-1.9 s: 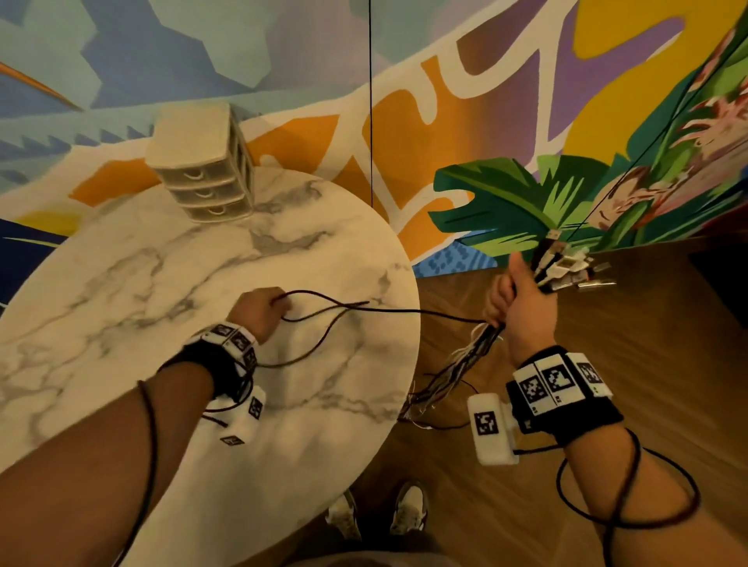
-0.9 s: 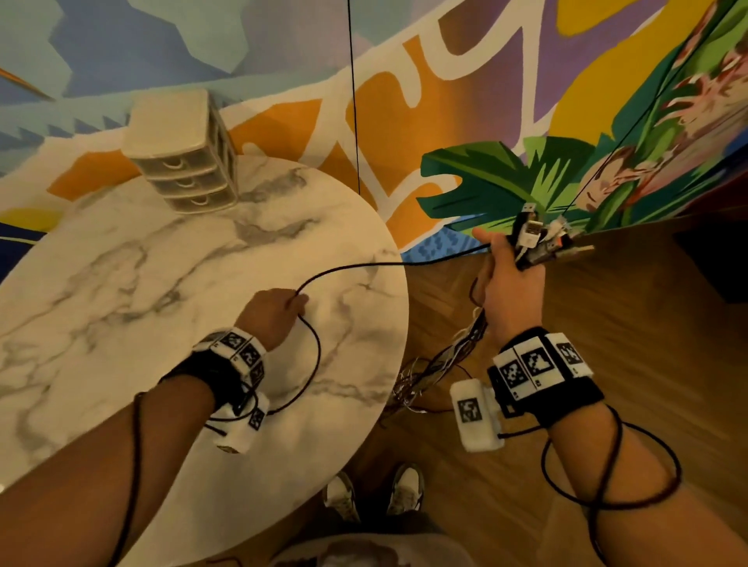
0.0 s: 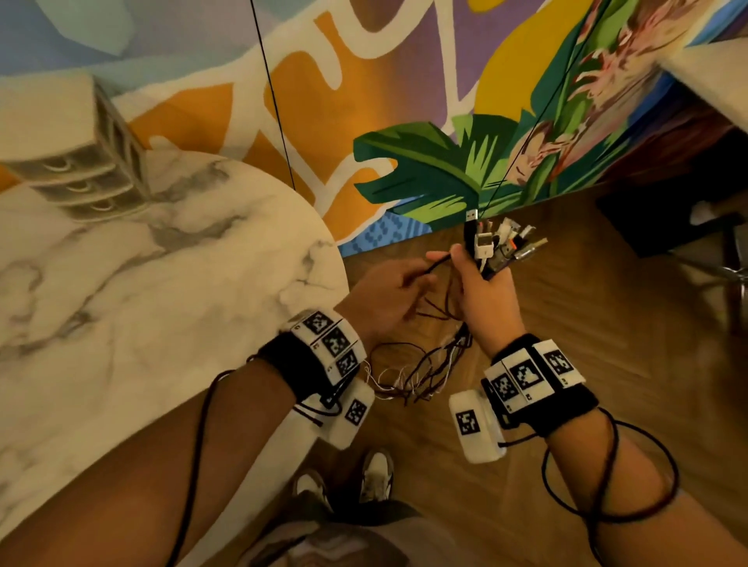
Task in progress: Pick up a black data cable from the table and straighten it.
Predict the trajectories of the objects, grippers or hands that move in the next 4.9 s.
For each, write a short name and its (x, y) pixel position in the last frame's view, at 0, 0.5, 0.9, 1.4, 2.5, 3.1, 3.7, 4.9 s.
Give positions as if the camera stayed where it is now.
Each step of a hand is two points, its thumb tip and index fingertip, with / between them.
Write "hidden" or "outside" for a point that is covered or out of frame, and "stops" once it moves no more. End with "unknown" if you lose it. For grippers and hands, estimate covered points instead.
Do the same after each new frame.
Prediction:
bundle of black and white data cables: (482, 281) (505, 268) (474, 231) (415, 191) (455, 136) (438, 65) (433, 87) (408, 193)
black data cable: (435, 271) (458, 298) hidden hidden hidden hidden hidden hidden
left hand: (434, 276)/(438, 283) (472, 306)/(474, 286) (492, 230)/(481, 249) (464, 124)/(421, 158) (481, 138)/(460, 150) (481, 14)/(466, 37) (461, 90)/(459, 91) (424, 200)/(412, 233)
right hand: (460, 246)/(435, 258) (485, 230)/(491, 262) (451, 235)/(439, 241) (438, 314)/(452, 328) (430, 309)/(449, 320) (433, 331)/(442, 350) (439, 344)/(451, 327) (374, 300)/(372, 265)

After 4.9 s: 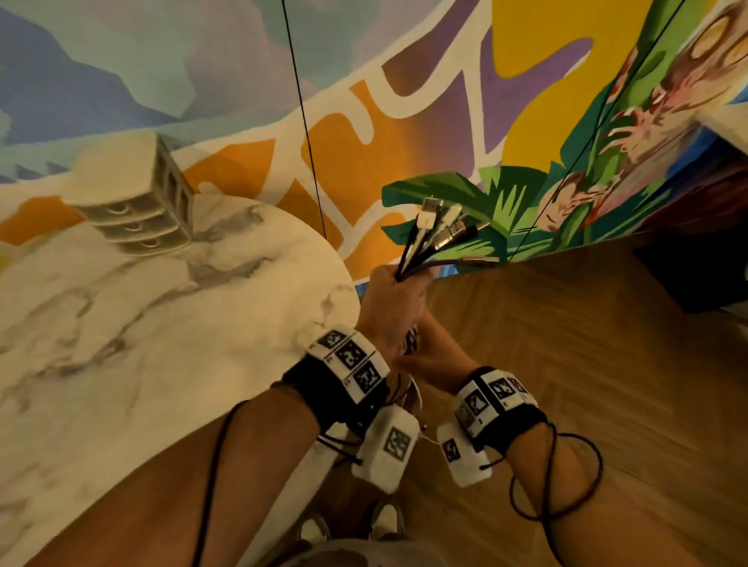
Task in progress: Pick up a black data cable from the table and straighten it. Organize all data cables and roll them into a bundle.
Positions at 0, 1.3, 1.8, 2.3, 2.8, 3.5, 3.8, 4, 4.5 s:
bundle of black and white data cables: (421, 255) (326, 350) (288, 319) (299, 301) (298, 306) (306, 341) (296, 336) (312, 404) (251, 335)
left hand: (434, 265)/(419, 298) (328, 297)/(333, 295) (309, 305)/(313, 308) (332, 308)/(331, 294) (333, 314)/(330, 294) (334, 336)/(323, 300) (334, 337)/(314, 350) (327, 342)/(320, 305) (298, 323)/(285, 331)
right hand: (383, 354)/(384, 318) (280, 249)/(284, 231) (259, 261)/(261, 240) (283, 230)/(266, 225) (287, 242)/(255, 268) (275, 293)/(243, 300) (252, 209)/(224, 255) (221, 287)/(230, 314) (249, 309)/(249, 301)

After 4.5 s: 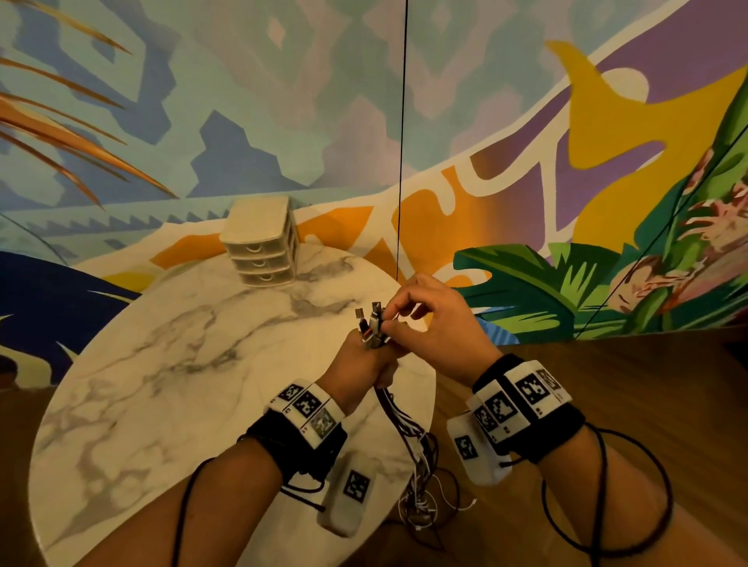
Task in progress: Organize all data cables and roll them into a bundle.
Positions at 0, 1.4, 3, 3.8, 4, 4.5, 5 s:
bundle of black and white data cables: (378, 345) (379, 347) (377, 293) (344, 284) (335, 282) (385, 301) (357, 343)
left hand: (408, 344)/(399, 347) (416, 351)/(400, 348) (412, 291)/(394, 310) unknown
right hand: (383, 323)/(386, 316) (396, 330)/(395, 330) (379, 348)/(381, 364) unknown

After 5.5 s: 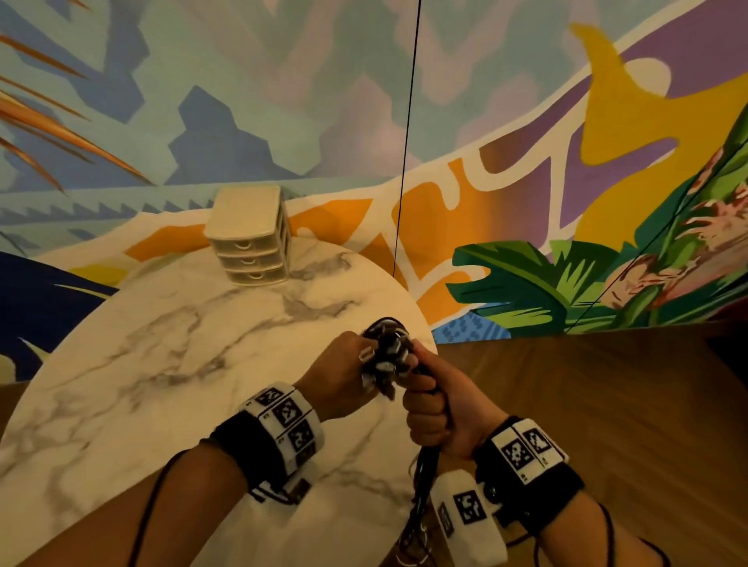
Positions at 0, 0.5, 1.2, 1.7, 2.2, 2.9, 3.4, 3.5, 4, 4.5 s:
bundle of black and white data cables: (389, 357) (372, 326) (384, 313) (383, 305) (394, 316) (392, 315) (359, 296) (364, 300) (383, 309) (351, 299)
left hand: (403, 359)/(407, 380) (391, 327)/(390, 326) (406, 316)/(407, 313) (410, 286)/(391, 319) (407, 293)/(390, 329) (426, 314)/(409, 332) (405, 290)/(391, 301) (406, 295)/(396, 307) (410, 280)/(403, 316) (351, 246)/(362, 286)
right hand: (414, 343)/(433, 388) (398, 363)/(397, 391) (389, 358)/(398, 385) (370, 387)/(390, 396) (388, 404)/(394, 405) (471, 394)/(486, 410) (512, 436)/(522, 445) (519, 440)/(524, 447) (417, 400)/(430, 358) (404, 401)/(401, 407)

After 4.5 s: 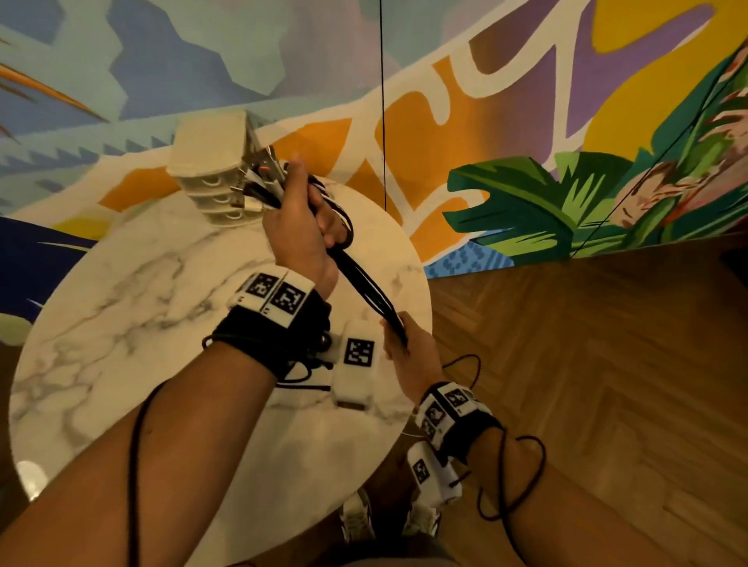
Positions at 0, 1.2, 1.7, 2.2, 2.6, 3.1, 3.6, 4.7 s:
bundle of black and white data cables: (313, 222) (302, 228) (326, 228) (360, 337) (358, 296) (329, 246) (342, 245) (322, 250)
left hand: (299, 157)/(316, 203) (294, 173)/(315, 215) (321, 166)/(299, 237) (340, 370)/(343, 358) (303, 348)/(316, 328) (339, 282)/(339, 260) (349, 259)/(354, 260) (348, 235)/(358, 215)

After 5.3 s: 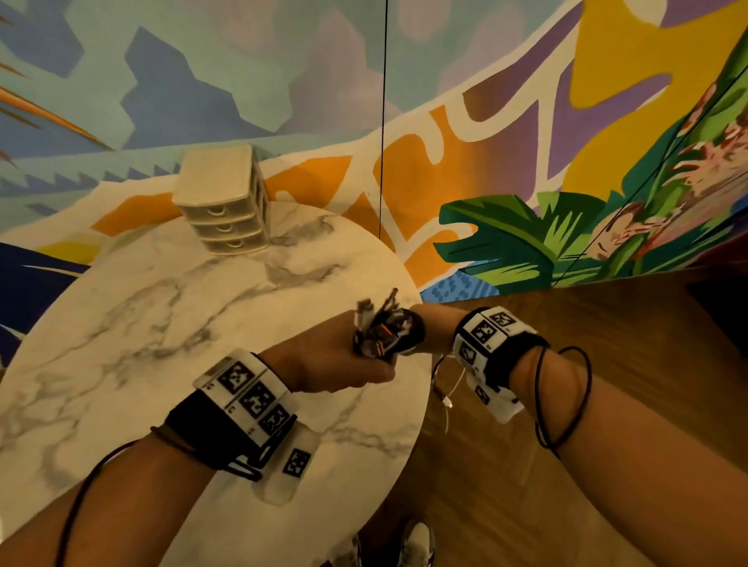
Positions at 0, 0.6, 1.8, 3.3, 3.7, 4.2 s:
bundle of black and white data cables: (386, 329) (382, 303) (341, 300) (349, 319) (304, 299) (296, 282)
left hand: (392, 368)/(388, 370) (412, 331)/(405, 305) (364, 285)/(371, 284) (364, 358)/(369, 351) (329, 268)/(340, 280) (316, 281)/(328, 264)
right hand: (398, 351)/(404, 345) (403, 286)/(386, 299) (369, 299)/(357, 263) (386, 250)/(377, 243) (343, 291)/(335, 301) (317, 306)/(342, 292)

